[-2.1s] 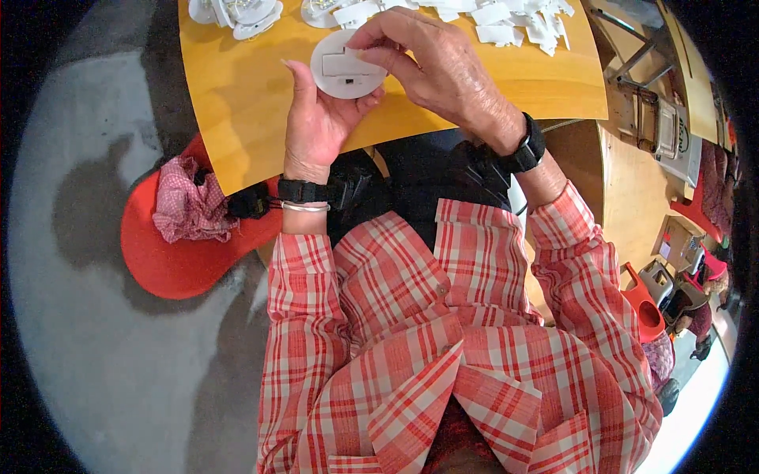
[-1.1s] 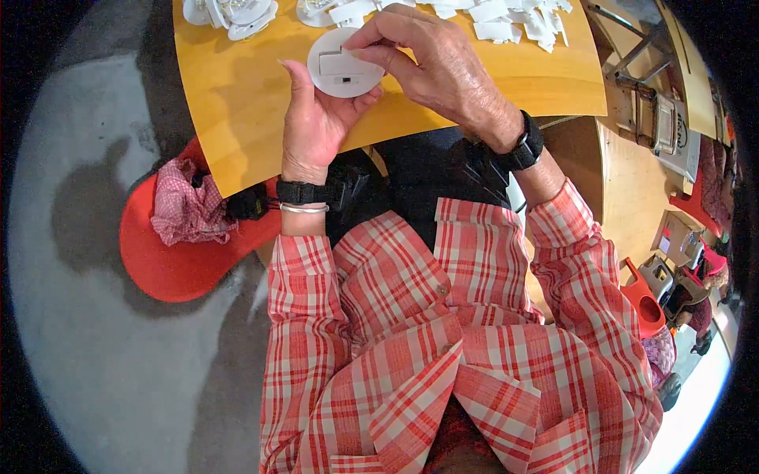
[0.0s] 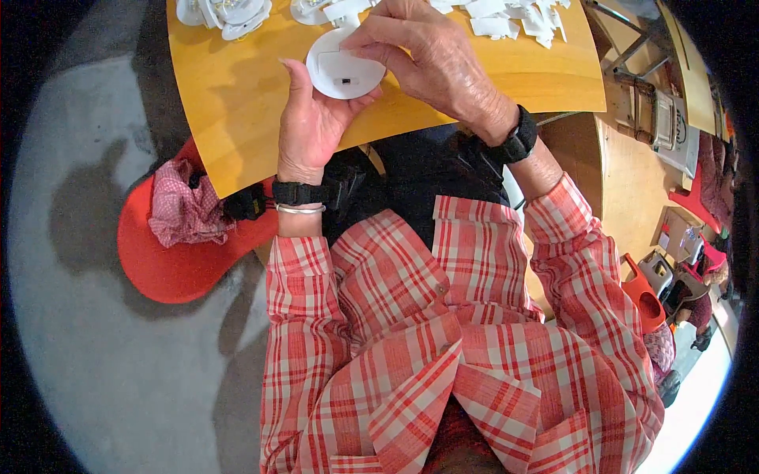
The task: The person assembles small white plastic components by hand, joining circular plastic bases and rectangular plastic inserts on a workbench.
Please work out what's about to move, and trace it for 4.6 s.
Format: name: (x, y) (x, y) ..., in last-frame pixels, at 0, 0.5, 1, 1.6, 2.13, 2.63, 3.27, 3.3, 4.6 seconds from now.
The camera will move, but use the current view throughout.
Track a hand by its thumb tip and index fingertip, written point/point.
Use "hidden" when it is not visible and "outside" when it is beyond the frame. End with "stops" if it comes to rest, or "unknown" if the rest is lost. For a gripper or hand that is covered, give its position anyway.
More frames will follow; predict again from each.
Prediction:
round white plastic base: (345, 63) (346, 64) (356, 61) (356, 62) (356, 72) (365, 67) (361, 75) (360, 75) (534, 174)
rectangular white plastic insert: (344, 62) (348, 63) (351, 60) (360, 61) (361, 70) (365, 66) (366, 76) (366, 76) hidden
left hand: (277, 60)/(339, 42) (333, 63)/(341, 40) (360, 68)/(356, 49) (355, 57)/(361, 54) (353, 50)/(353, 54) (330, 53)/(358, 58) (359, 57)/(359, 58) (357, 57)/(357, 58) (241, 24)/(218, 24)
right hand: (368, 50)/(358, 37) (378, 50)/(373, 26) (362, 53)/(377, 41) (384, 48)/(379, 41) (380, 71)/(381, 54) (387, 71)/(387, 54) (381, 81)/(383, 58) (380, 82)/(382, 59) (535, 178)/(530, 181)

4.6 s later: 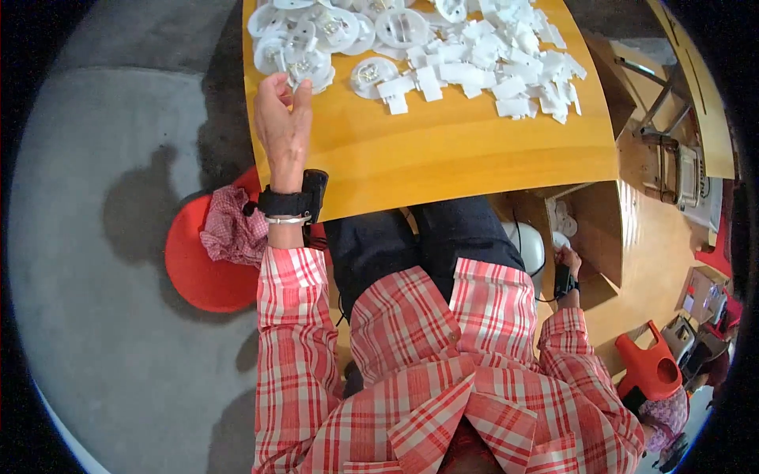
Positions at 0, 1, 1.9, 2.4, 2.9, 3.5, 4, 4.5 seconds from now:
round white plastic base: (299, 62) (341, 81) (382, 131) (376, 138) (364, 155) (375, 151) stops
rectangular white plastic insert: (428, 83) (428, 83) (428, 83) (428, 83) (428, 83) (422, 83) (384, 135) (375, 147)
left hand: (310, 83)/(289, 77) (315, 116)/(333, 100) (321, 149)/(344, 121) (355, 162)/(354, 134) (315, 166)/(350, 131) (332, 157)/(358, 125) stops
right hand: (562, 246)/(558, 248) (566, 151)/(566, 136) (405, 135)/(403, 108) (390, 162)/(389, 154) (384, 193)/(392, 191) (431, 92)/(417, 82) (399, 120)/(398, 110) (383, 140)/(389, 131)

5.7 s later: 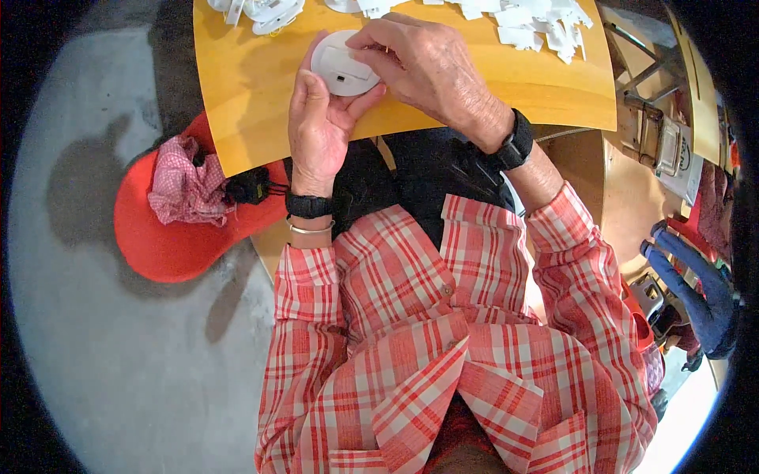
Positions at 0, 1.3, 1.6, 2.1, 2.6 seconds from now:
left hand: (303, 70)/(327, 39) (340, 66)/(343, 53) (348, 74)/(343, 55) (332, 64)/(346, 60) (343, 61)/(350, 63)
right hand: (363, 55)/(364, 45) (365, 67)/(376, 57) (360, 62)/(375, 57) (371, 58)/(370, 55) (369, 74)/(376, 56)

